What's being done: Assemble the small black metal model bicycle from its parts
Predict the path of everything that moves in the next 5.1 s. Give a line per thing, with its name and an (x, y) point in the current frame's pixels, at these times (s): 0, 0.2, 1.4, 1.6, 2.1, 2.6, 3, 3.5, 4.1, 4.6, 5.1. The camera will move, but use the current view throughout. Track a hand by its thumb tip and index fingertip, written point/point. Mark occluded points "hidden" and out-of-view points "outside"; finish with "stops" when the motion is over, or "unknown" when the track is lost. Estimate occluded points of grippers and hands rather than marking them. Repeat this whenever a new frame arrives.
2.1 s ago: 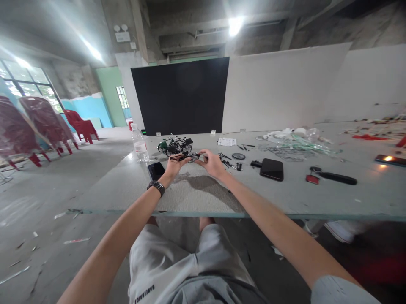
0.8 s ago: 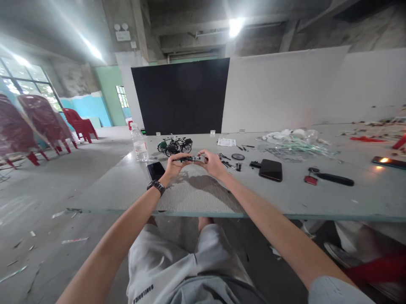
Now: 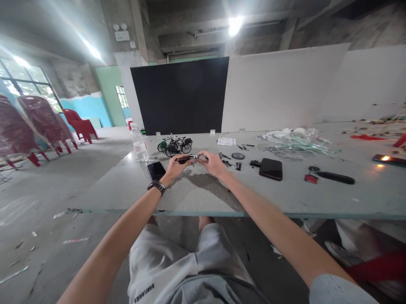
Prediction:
left hand: (193, 160)/(190, 158) (194, 162)/(192, 159) (188, 159)/(188, 156) (186, 157)/(186, 154) (190, 163)/(189, 162) (194, 169)/(189, 164) (194, 166)/(186, 169) (193, 163)/(184, 168) (183, 151)/(184, 159) (184, 152)/(184, 158) (192, 149)/(191, 154)
right hand: (195, 158)/(197, 158) (194, 160)/(193, 157) (199, 155)/(201, 155) (197, 157)/(199, 157) (197, 158)/(202, 157) (198, 157)/(201, 160) (206, 150)/(204, 154) (206, 150)/(205, 156) (215, 146)/(213, 150) (228, 141)/(224, 141) (227, 154)/(229, 155)

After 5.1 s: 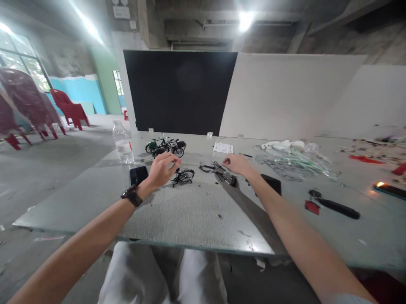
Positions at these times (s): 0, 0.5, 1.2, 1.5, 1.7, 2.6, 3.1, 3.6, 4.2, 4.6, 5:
thin black model bicycle fork: hidden (219, 157) (199, 171) (198, 174) (195, 175) (200, 180) (198, 179) (192, 178) (188, 178) (192, 166) (189, 167)
left hand: (180, 160)/(180, 164) (183, 163)/(182, 166) (195, 177)/(197, 172) (195, 178)/(196, 171) (195, 178)/(197, 172) (199, 183)/(202, 180) (195, 180)/(201, 178) (190, 177)/(195, 180) (192, 178)/(192, 177) (198, 168)/(195, 168) (197, 172)/(193, 170)
right hand: (222, 164)/(224, 166) (223, 161)/(224, 164) (202, 165)/(199, 167) (204, 170)/(206, 170) (205, 170)/(205, 173) (212, 168)/(210, 168) (217, 166)/(213, 165) (214, 163)/(212, 164) (211, 165)/(209, 164) (206, 165)/(204, 165) (200, 172)/(199, 172)

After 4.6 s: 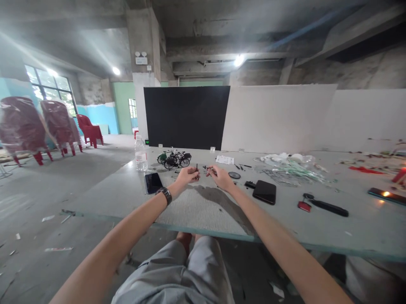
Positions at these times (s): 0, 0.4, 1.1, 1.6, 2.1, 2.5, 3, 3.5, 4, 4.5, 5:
small black model handlebar: (207, 169) (204, 173) (203, 176) (207, 172) (206, 176) stops
left hand: (201, 172)/(199, 173) (201, 174)/(197, 174) (199, 174)/(196, 173) (201, 177)/(198, 175) (201, 177)/(199, 176) stops
right hand: (208, 170)/(206, 171) (203, 174)/(202, 176) (202, 177)/(203, 177) (204, 174)/(202, 168) (202, 177)/(206, 172) (200, 177)/(205, 175) (200, 176)/(201, 175) (200, 175)/(201, 176) (201, 176)/(199, 175) (199, 178)/(201, 178) (199, 178)/(200, 179)

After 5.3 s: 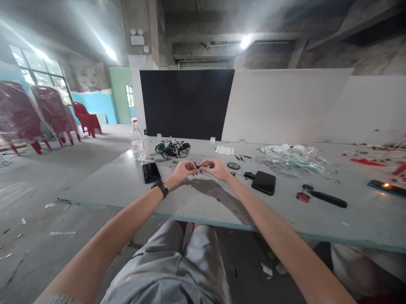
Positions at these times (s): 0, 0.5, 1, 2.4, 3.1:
small black model handlebar: (203, 166) (209, 163) stops
right hand: (198, 167)/(199, 168) (205, 161)/(207, 162) (220, 162)/(218, 163) (229, 171)/(226, 172) (227, 172)/(224, 172)

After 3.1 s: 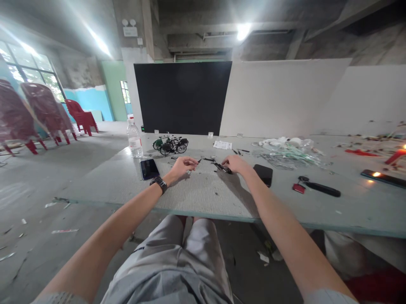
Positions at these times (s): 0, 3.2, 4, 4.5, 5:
thin black model bicycle fork: (199, 161) (193, 155) stops

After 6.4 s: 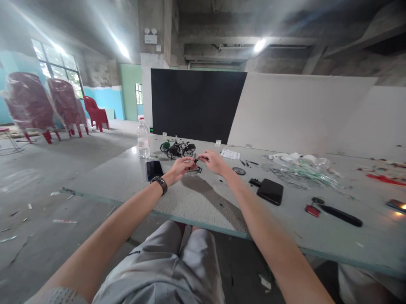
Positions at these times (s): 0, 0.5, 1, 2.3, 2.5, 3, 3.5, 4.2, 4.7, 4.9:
right hand: (201, 158)/(196, 160) (200, 158)/(195, 161) (199, 159)/(195, 161) (203, 163)/(199, 166) (207, 168)/(204, 170) (213, 173)/(209, 173) (214, 174)/(210, 174) (213, 175)/(210, 174) (204, 162)/(199, 162) (201, 163)/(197, 164)

